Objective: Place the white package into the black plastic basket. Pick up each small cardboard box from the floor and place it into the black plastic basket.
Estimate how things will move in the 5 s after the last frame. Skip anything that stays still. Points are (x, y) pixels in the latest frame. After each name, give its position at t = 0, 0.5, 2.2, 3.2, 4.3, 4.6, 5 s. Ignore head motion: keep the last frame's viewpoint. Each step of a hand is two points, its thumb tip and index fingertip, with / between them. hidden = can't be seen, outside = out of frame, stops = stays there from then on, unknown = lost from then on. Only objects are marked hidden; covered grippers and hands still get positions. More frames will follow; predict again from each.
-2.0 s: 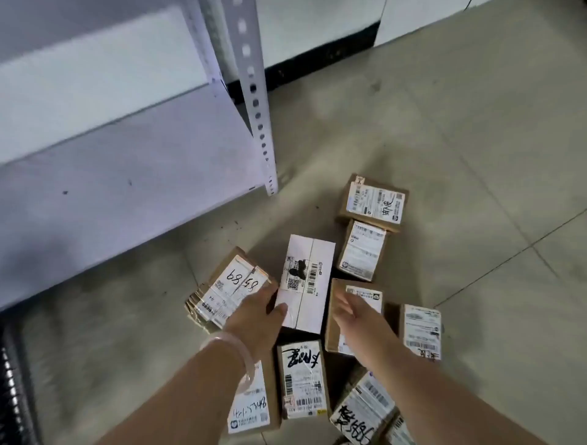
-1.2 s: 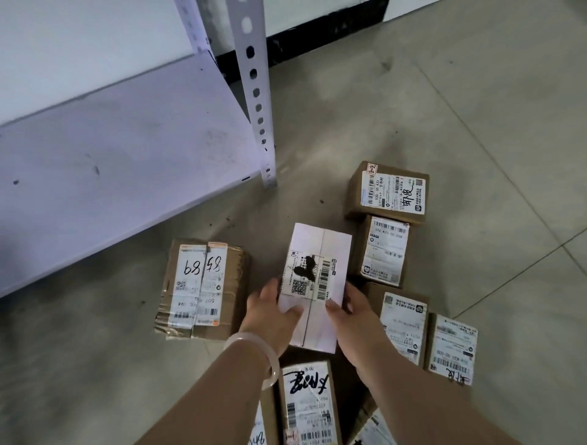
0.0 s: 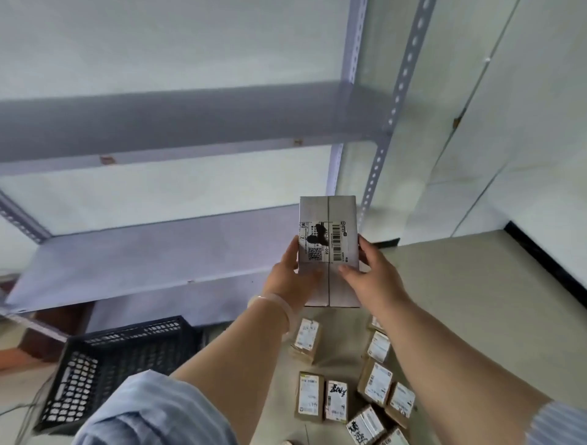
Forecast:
white package: (328, 250) (114, 248) (20, 364) (94, 373) (10, 344) (10, 344) hidden
left hand: (322, 266)/(304, 232) (98, 278)/(77, 219) (32, 377)/(32, 356) (103, 398)/(73, 388) (72, 347)/(77, 327) (69, 289)/(80, 265) (65, 258)/(89, 218)
right hand: (337, 261)/(353, 231) (139, 254)/(170, 199) (47, 371)/(70, 349) (104, 379)/(117, 362) (92, 342)/(111, 325) (90, 291)/(118, 270) (71, 271)/(120, 236)

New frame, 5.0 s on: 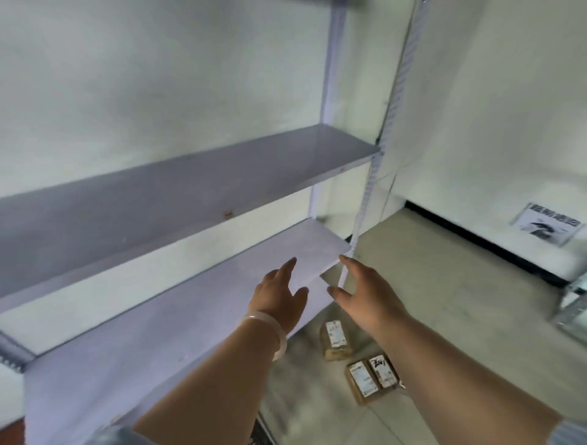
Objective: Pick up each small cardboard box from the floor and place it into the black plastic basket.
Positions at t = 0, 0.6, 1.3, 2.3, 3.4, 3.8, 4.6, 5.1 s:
cardboard box with printed white label: (396, 342) (396, 342) (396, 342) (396, 342) (402, 319) (423, 241) (476, 161) (496, 165)
left hand: (304, 282)/(292, 251) (489, 277)/(473, 249) (538, 265)/(526, 249) (408, 319)/(401, 310) (402, 318)/(392, 311) (421, 244)/(408, 233) (471, 166)/(452, 149) (486, 175)/(460, 152)
right hand: (329, 283)/(341, 249) outside outside (430, 320)/(427, 311) (413, 315)/(410, 308) (436, 240)/(433, 231) (492, 160)/(485, 144) (506, 162)/(493, 139)

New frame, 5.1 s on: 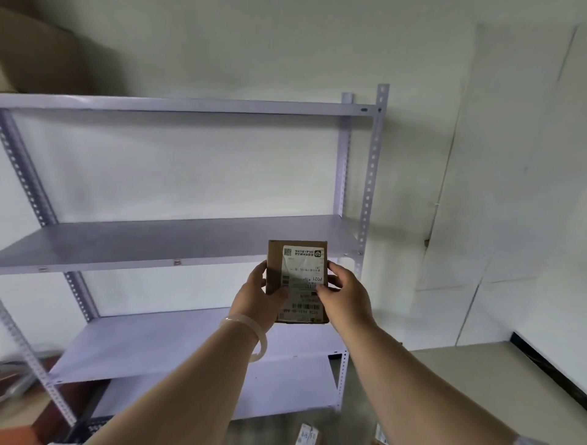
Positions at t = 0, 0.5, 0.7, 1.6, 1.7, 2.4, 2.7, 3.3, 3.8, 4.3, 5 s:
cardboard box with printed white label: (298, 282) (89, 312) (34, 336) (75, 397) (83, 408) outside outside outside stops
left hand: (277, 286)/(267, 259) (64, 322)/(64, 293) (6, 346)/(14, 315) (59, 398)/(62, 381) (69, 407)/(71, 392) outside outside outside (108, 444)/(110, 430) (146, 367)/(157, 351) (197, 356)/(225, 324)
right hand: (313, 283)/(319, 258) (109, 312)/(128, 286) (53, 334)/(78, 309) (84, 394)/(103, 378) (92, 407)/(111, 389) outside outside outside (133, 439)/(145, 427) (169, 380)/(186, 366) (213, 403)/(258, 384)

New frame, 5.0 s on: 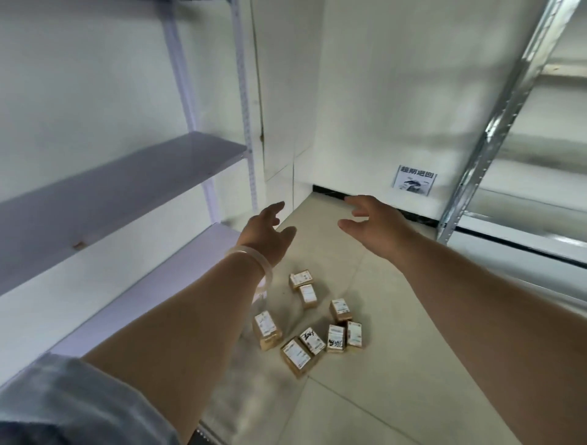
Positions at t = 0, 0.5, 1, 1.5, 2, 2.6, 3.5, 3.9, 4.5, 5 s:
cardboard box with yellow-marked label and handwritten numbers: (296, 356) (296, 356) (296, 356) (296, 356) (296, 356) (296, 356) (279, 353) (254, 287) (219, 178) (190, 164)
left hand: (297, 220)/(287, 196) (396, 212)/(386, 189) (375, 204)/(368, 190) (313, 223)/(307, 217) (287, 283)/(280, 279) (288, 352)/(277, 350) (275, 357)/(261, 350) (249, 290)/(236, 277) (206, 183)/(195, 160) (173, 168)/(151, 145)
right hand: (344, 218)/(351, 196) (452, 211)/(457, 187) (424, 205)/(429, 191) (345, 215)/(345, 206) (306, 268)/(303, 264) (301, 336)/(299, 333) (283, 340)/(279, 333) (264, 277)/(257, 268) (236, 168)/(227, 152) (207, 155)/(198, 133)

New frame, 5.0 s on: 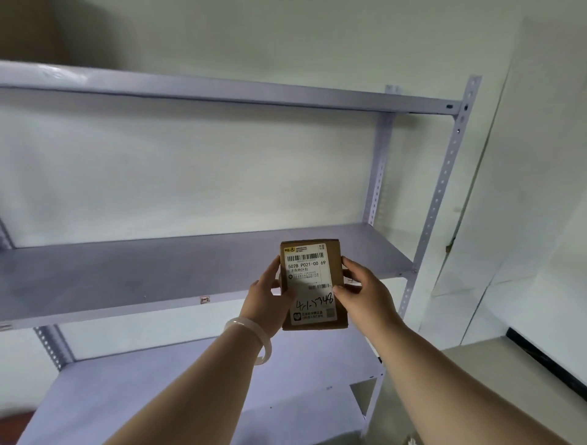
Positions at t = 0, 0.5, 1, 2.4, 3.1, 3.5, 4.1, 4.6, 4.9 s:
cardboard box with yellow-marked label and handwritten numbers: (313, 284) (228, 338) (114, 413) outside outside outside outside stops
left hand: (290, 285)/(285, 253) (194, 345)/(186, 295) (69, 433)/(72, 370) outside outside outside outside outside outside/(217, 441)
right hand: (333, 285)/(339, 255) (259, 334)/(265, 290) (152, 402)/(163, 348) outside outside outside outside outside outside

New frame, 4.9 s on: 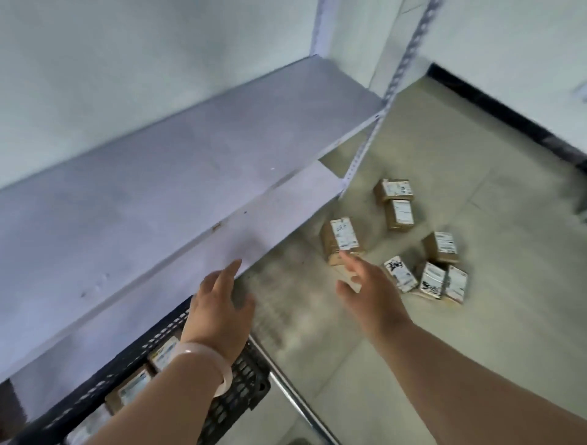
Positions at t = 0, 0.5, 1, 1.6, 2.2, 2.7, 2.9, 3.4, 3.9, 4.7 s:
narrow cardboard box with creased white label: (400, 215) (400, 215) (400, 215) (400, 215) (400, 215) (400, 215) (401, 215) (422, 196) (539, 32) outside
left hand: (249, 289)/(239, 254) (447, 243)/(438, 194) outside outside/(577, 104) (457, 152)/(444, 142) (400, 205)/(390, 197) (397, 213)/(384, 206) (421, 196)/(409, 183) (535, 36)/(520, 7) outside
right hand: (337, 281)/(340, 248) (579, 293)/outside outside outside (526, 167)/(519, 160) (428, 206)/(426, 200) (412, 215)/(410, 209) (433, 197)/(431, 188) (564, 25)/(560, 11) outside

